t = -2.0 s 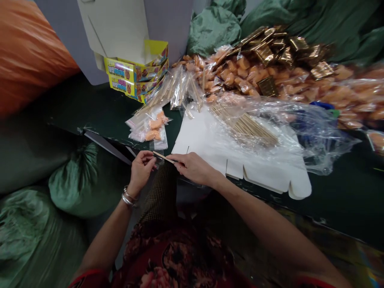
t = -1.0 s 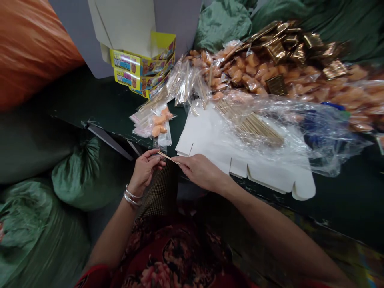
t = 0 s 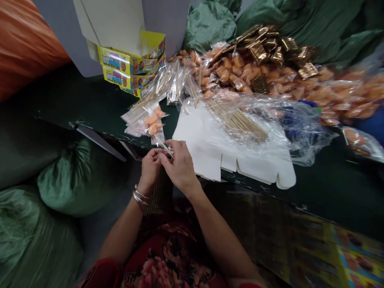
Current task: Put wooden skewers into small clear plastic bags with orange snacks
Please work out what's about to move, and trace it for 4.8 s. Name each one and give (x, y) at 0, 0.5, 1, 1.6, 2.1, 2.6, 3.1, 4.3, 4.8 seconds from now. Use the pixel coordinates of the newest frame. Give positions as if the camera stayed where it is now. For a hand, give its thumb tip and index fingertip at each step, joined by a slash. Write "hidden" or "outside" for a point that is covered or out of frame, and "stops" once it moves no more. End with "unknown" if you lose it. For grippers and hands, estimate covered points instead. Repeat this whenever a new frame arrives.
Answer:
small bunch of wooden skewers: (167, 148) (137, 127) (107, 90) (182, 205) (190, 199) (187, 193) (189, 214) (180, 213) (180, 208)
small clear plastic bag: (161, 144) (136, 129) (107, 90) (181, 200) (190, 199) (187, 193) (188, 211) (180, 213) (180, 208)
left hand: (170, 155)/(165, 153) (128, 137)/(126, 134) (73, 38)/(87, 40) (179, 168)/(176, 162) (193, 174)/(190, 173) (186, 169)/(179, 169) (98, 211)/(103, 217) (176, 189)/(181, 184) (179, 184)/(180, 187)
right hand: (165, 153)/(165, 142) (147, 126)/(145, 123) (167, 110)/(164, 111) (176, 170)/(170, 166) (191, 176)/(179, 167) unknown

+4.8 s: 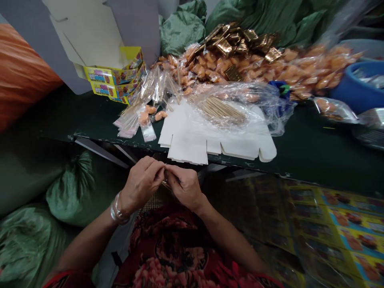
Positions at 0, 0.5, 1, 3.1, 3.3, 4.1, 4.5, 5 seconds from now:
small bunch of wooden skewers: (167, 186) (177, 184) (191, 195) hidden hidden hidden hidden hidden
small clear plastic bag: (167, 186) (177, 184) (190, 193) hidden hidden hidden hidden hidden
small bunch of wooden skewers: hidden hidden hidden hidden hidden (178, 123) (186, 118) (174, 132)
left hand: (164, 167)/(167, 170) (126, 190)/(126, 198) (178, 165)/(176, 165) (210, 157)/(225, 138) (212, 163)/(221, 147) (189, 132)/(187, 135) (193, 147)/(193, 153) (145, 136)/(144, 138)
right hand: (167, 173)/(157, 170) (176, 164)/(175, 165) (184, 162)/(183, 163) (199, 102)/(201, 98) (211, 108)/(213, 109) (186, 137)/(181, 139) (185, 129)/(182, 134) (172, 132)/(174, 140)

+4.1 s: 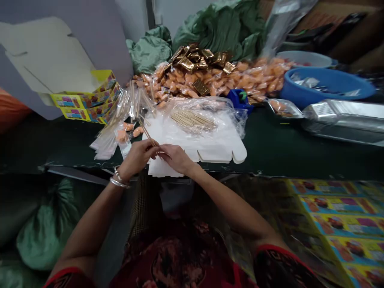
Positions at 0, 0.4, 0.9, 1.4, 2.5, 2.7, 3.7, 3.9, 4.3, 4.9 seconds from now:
small bunch of wooden skewers: (149, 138) (156, 133) (147, 147) (133, 148) (125, 140) (124, 141) (121, 141) (117, 141) (99, 138) (40, 127)
small clear plastic bag: (125, 147) (125, 147) (125, 147) (119, 150) (120, 151) (118, 150) (119, 148) (115, 145) (114, 143) (30, 127)
left hand: (160, 146)/(160, 149) (168, 160)/(168, 166) (122, 153)/(123, 155) (117, 153)/(111, 150) (120, 157)/(121, 151) (119, 155)/(117, 153) (127, 152)/(123, 148) (125, 147)/(122, 144) (131, 155)/(127, 153) (24, 131)/(34, 129)
right hand: (160, 150)/(156, 152) (155, 144)/(153, 149) (145, 148)/(148, 155) (140, 152)/(134, 151) (130, 144)/(127, 143) (132, 142)/(129, 143) (127, 148)/(125, 147) (122, 150)/(119, 143) (113, 132)/(117, 128) (74, 121)/(72, 110)

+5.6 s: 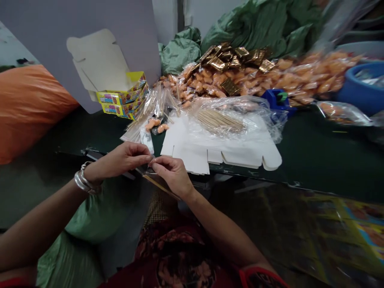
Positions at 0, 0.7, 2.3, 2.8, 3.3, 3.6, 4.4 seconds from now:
small bunch of wooden skewers: (160, 186) (159, 186) (157, 159) (163, 87) hidden hidden hidden
small clear plastic bag: (159, 183) (159, 186) (157, 157) (163, 87) hidden hidden hidden
small bunch of wooden skewers: hidden hidden hidden hidden (209, 121) (225, 146) (177, 177)
left hand: (153, 157)/(148, 163) (154, 167)/(155, 170) (166, 145)/(168, 147) (172, 69)/(173, 60) (193, 150)/(198, 137) (215, 164)/(217, 157) (168, 155)/(167, 148)
right hand: (152, 164)/(148, 166) (159, 167)/(152, 169) (186, 160)/(185, 161) (210, 116)/(209, 118) (213, 120)/(212, 123) (239, 156)/(236, 166) (179, 183)/(173, 185)

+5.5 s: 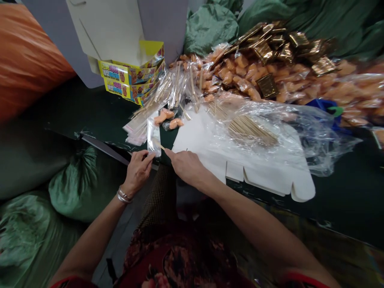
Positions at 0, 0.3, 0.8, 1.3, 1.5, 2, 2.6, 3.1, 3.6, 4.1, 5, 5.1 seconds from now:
small bunch of wooden skewers: (164, 150) (155, 136) (154, 133) (153, 130) (149, 126) (116, 107) (193, 245) (213, 253) (211, 253) (202, 245) (199, 203) (205, 193)
small clear plastic bag: (154, 139) (152, 141) (157, 145) (154, 131) (150, 127) (118, 107) (187, 230) (207, 243) (207, 243) (200, 237) (195, 202) (197, 191)
left hand: (150, 160)/(156, 154) (148, 163)/(156, 155) (160, 132)/(159, 138) (167, 144)/(164, 145) (157, 142)/(153, 139) (90, 105)/(106, 106) (197, 198)/(179, 193) (210, 202)/(207, 197) (147, 165)/(151, 162) (183, 209)/(185, 198) (219, 176)/(216, 172) (217, 168)/(215, 165)
right hand: (175, 159)/(167, 154) (165, 145)/(159, 139) (164, 142)/(159, 140) (155, 134)/(162, 125) (155, 116)/(158, 113) (157, 135)/(151, 132) (189, 204)/(182, 199) (210, 202)/(194, 197) (219, 207)/(205, 202) (209, 208)/(202, 204) (222, 197)/(217, 193) (222, 196)/(217, 193)

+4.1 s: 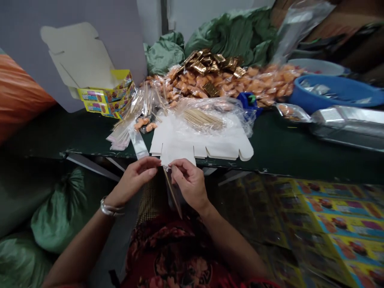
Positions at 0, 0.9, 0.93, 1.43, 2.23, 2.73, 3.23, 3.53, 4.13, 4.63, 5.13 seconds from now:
small bunch of wooden skewers: (173, 193) (167, 166) (168, 157) hidden hidden hidden hidden hidden hidden hidden hidden
small clear plastic bag: (173, 190) (166, 166) (166, 157) hidden hidden hidden hidden hidden hidden hidden hidden
small bunch of wooden skewers: hidden hidden hidden hidden (210, 144) (171, 161) (166, 153) (154, 146) (153, 147) (151, 158) (145, 149)
left hand: (157, 173)/(160, 169) (176, 145)/(175, 145) (173, 140)/(172, 139) unknown
right hand: (173, 166)/(169, 167) (184, 162)/(180, 160) (184, 161)/(180, 160) (202, 119)/(202, 120) (228, 156)/(226, 166) (181, 176)/(175, 162) (179, 164)/(170, 156) (165, 153)/(156, 148) (166, 155)/(156, 149) (163, 159)/(151, 160) (152, 154)/(147, 149)

